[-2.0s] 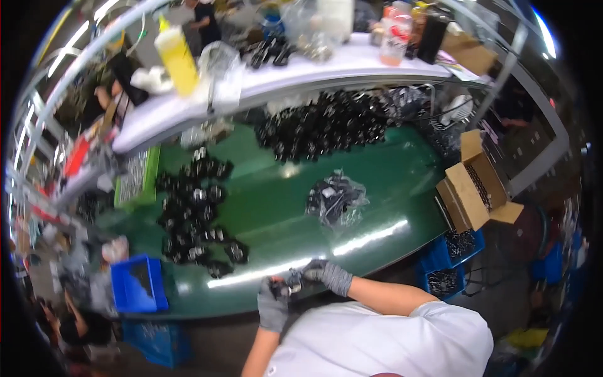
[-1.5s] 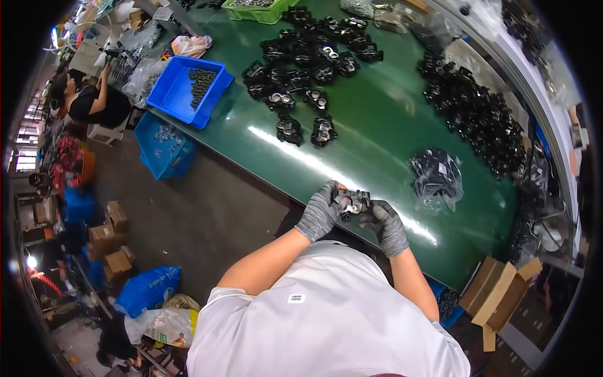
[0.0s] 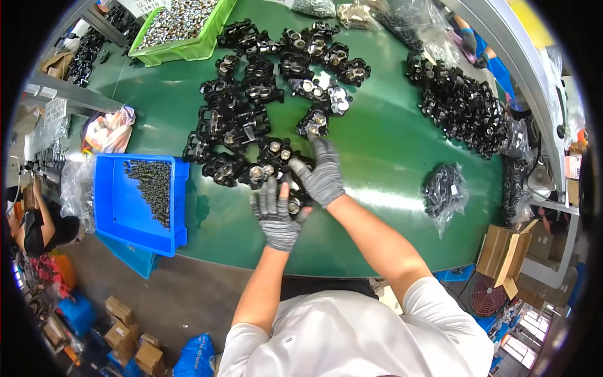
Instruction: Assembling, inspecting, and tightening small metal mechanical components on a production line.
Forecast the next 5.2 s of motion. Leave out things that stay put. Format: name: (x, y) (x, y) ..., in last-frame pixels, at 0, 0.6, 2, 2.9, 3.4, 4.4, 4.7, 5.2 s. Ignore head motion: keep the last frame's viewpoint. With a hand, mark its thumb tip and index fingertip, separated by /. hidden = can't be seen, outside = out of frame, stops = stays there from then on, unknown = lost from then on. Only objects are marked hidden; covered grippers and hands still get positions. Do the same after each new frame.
black brake caliper with silver pistons: (297, 199) (310, 167) hidden hidden hidden hidden hidden hidden
pile of black brake calipers: (264, 104) (262, 96) (239, 79) (209, 96) (338, 134) stops
left hand: (312, 206)/(287, 183) (320, 199)/(309, 177) (296, 166)/(273, 145) (267, 135)/(228, 129) (305, 192)/(270, 178) (462, 325)/(471, 275) outside unknown
right hand: (295, 161)/(319, 132) (318, 76)/(334, 66) (333, 59)/(336, 48) (268, 88)/(292, 56) (341, 175)/(355, 144) (498, 294)/(519, 278) (499, 334)/(514, 324) (504, 332)/(517, 335)

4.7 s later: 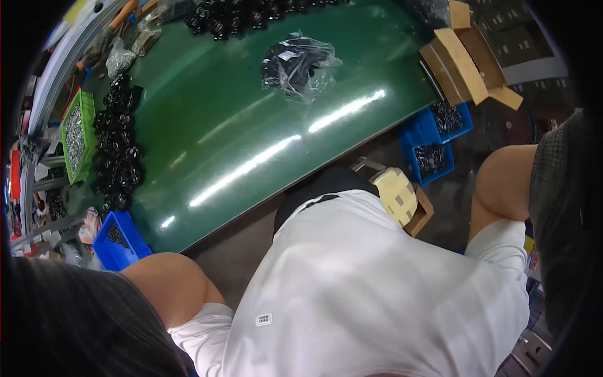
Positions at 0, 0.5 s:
right hand: (514, 155)/(528, 122) (524, 146)/(551, 137)

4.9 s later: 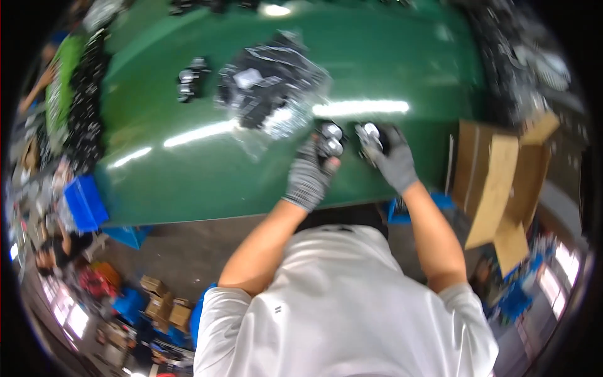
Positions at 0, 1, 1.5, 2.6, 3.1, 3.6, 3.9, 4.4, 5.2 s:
black brake caliper with silver pistons: (191, 80) (332, 23) (399, 133) stops
black brake caliper with silver pistons: outside outside outside outside outside (151, 6) (223, 18) (332, 118) (300, 180)
black brake caliper with silver pistons: (179, 2) (179, 2) (179, 2) (196, 10) outside (194, 7) (254, 50) (334, 180) (432, 202)
left hand: (337, 160)/(316, 131) (238, 146)/(230, 139) (173, 101)/(155, 103) (177, 96)/(157, 98) (178, 99)/(159, 100) (176, 100)/(157, 103) (174, 101)/(155, 101) (306, 193)/(298, 138) (289, 160)/(294, 147)
right hand: (369, 148)/(379, 125) (343, 42)/(354, 26) (407, 101)/(414, 85) (183, 10)/outside outside (164, 0)/outside (257, 15)/outside (353, 138)/(358, 87) (449, 157)/(460, 139)

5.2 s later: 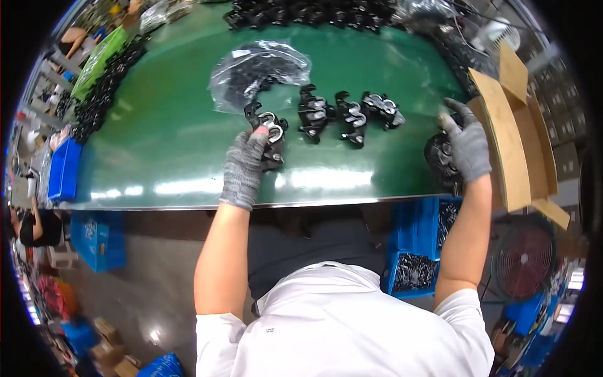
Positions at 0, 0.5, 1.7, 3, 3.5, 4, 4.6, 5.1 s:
black brake caliper with silver pistons: (443, 160) (422, 150) (431, 150) stops
left hand: (260, 121)/(270, 126) (266, 141)/(248, 130) (264, 294)/(263, 290) (258, 262)/(257, 261) (246, 266)/(244, 265) (251, 269)/(251, 270) (243, 83)/(221, 65) (206, 66)/(206, 65)
right hand: (442, 115)/(448, 102) (417, 117)/(423, 113) (371, 255)/(368, 240) (385, 256)/(386, 254) (406, 246)/(397, 240) (330, 103)/(323, 82) (343, 192)/(339, 177) (295, 79)/(303, 54)

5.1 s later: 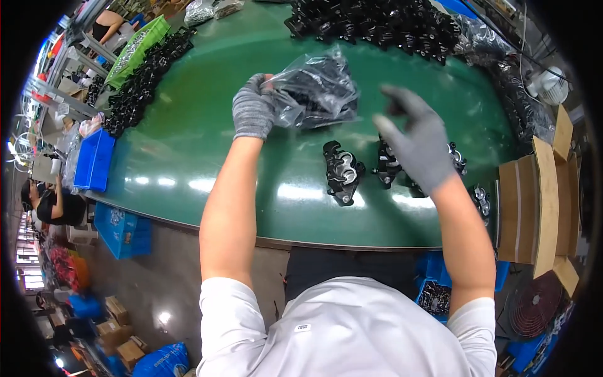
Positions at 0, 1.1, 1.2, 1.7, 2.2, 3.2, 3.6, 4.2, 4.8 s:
clear plastic bag of black rubber parts: (313, 92) (249, 131) stops
black brake caliper with silver pistons: hidden (325, 28) (326, 38) (342, 100) (313, 131) (371, 169) stops
black brake caliper with silver pistons: hidden hidden hidden hidden hidden (322, 46) (327, 50) (331, 96) (328, 106)
left hand: (269, 81)/(267, 79) (275, 195)/(267, 191) (274, 196)/(265, 191) (293, 197)/(285, 189) (312, 180)/(298, 154) (349, 200)/(328, 158) (351, 200)/(331, 159) (348, 193)/(327, 155) (339, 183)/(318, 153)
right hand: (378, 124)/(386, 94) (318, 37)/(323, 24) (318, 41)/(323, 29) (334, 94)/(334, 78) (323, 162)/(322, 130) (331, 50)/(342, 32) (336, 54)/(336, 48) (347, 108)/(339, 84) (314, 97)/(321, 84)

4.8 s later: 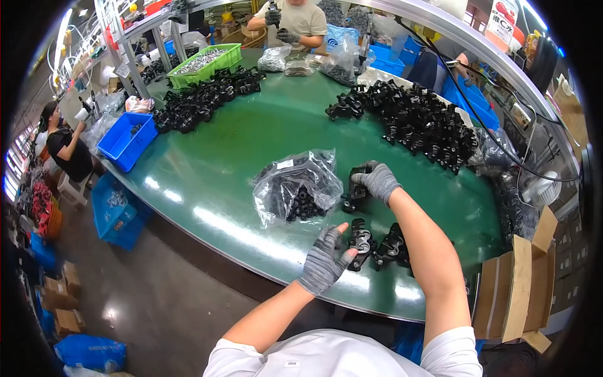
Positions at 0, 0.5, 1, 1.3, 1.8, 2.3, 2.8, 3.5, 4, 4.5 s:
clear plastic bag of black rubber parts: (298, 188) (298, 188) (296, 185) (286, 184) (285, 190) (267, 209) stops
black brake caliper with silver pistons: (403, 249) (403, 249) (403, 249) (403, 249) (403, 249) (403, 249) (403, 249) (403, 249) (409, 244) (409, 272)
black brake caliper with silver pistons: (445, 254) (445, 254) (445, 254) (445, 254) (445, 254) (445, 254) (445, 254) (445, 254) (446, 251) (443, 280)
black brake caliper with silver pistons: (359, 244) (332, 233) stops
black brake caliper with silver pistons: (357, 189) (346, 208) hidden hidden hidden (299, 181) (332, 236) stops
left hand: (355, 253)/(346, 225) (291, 210)/(269, 185) (258, 166)/(251, 170) (248, 170)/(240, 170) (265, 181)/(261, 178) (257, 232)/(244, 220) (329, 247)/(323, 226) (330, 252)/(317, 232) (407, 254)/(415, 223) (401, 283)/(417, 250)
right hand: (351, 180)/(357, 170) (337, 186)/(343, 182) (316, 203)/(335, 193) (301, 194)/(320, 166) (307, 182)/(307, 163) (294, 197)/(296, 184) (394, 251)/(394, 232) outside/(507, 364) (444, 259)/(458, 239) (440, 288)/(448, 270)

